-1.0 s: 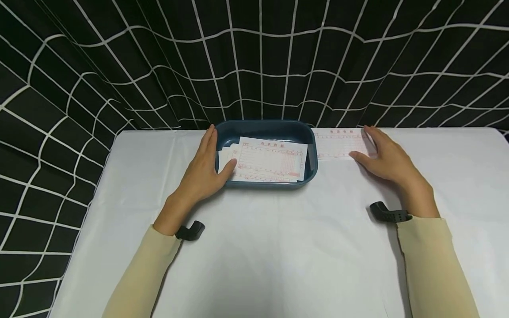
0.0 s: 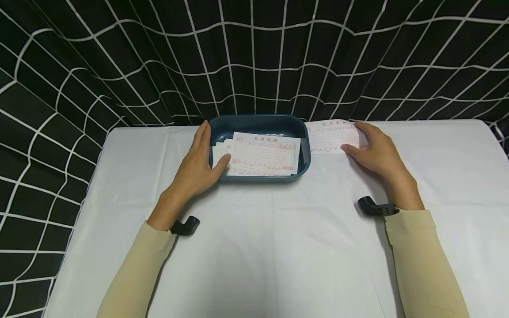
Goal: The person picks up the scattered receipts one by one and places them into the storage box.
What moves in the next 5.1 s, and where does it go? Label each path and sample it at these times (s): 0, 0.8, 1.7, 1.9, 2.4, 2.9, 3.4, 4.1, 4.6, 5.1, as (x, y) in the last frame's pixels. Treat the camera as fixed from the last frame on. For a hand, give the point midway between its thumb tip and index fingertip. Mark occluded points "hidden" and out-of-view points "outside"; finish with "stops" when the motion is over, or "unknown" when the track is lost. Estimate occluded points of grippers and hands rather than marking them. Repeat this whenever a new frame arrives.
white receipt with red print: (335, 137) (337, 137) (338, 137) (337, 137) (340, 136) (343, 137) (364, 125) (287, 122) (254, 139) (248, 147)
right hand: (352, 135) (353, 136) (360, 139) (360, 140) (361, 143) (371, 138) (402, 126) (326, 126) (288, 133) (277, 130)

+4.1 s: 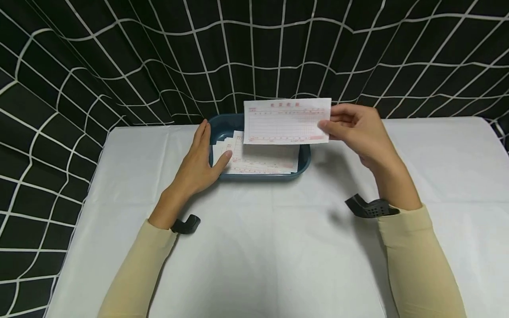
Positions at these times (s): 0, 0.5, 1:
white receipt with red print: (287, 121) (254, 138) (247, 146)
right hand: (326, 124) (288, 132) (277, 129)

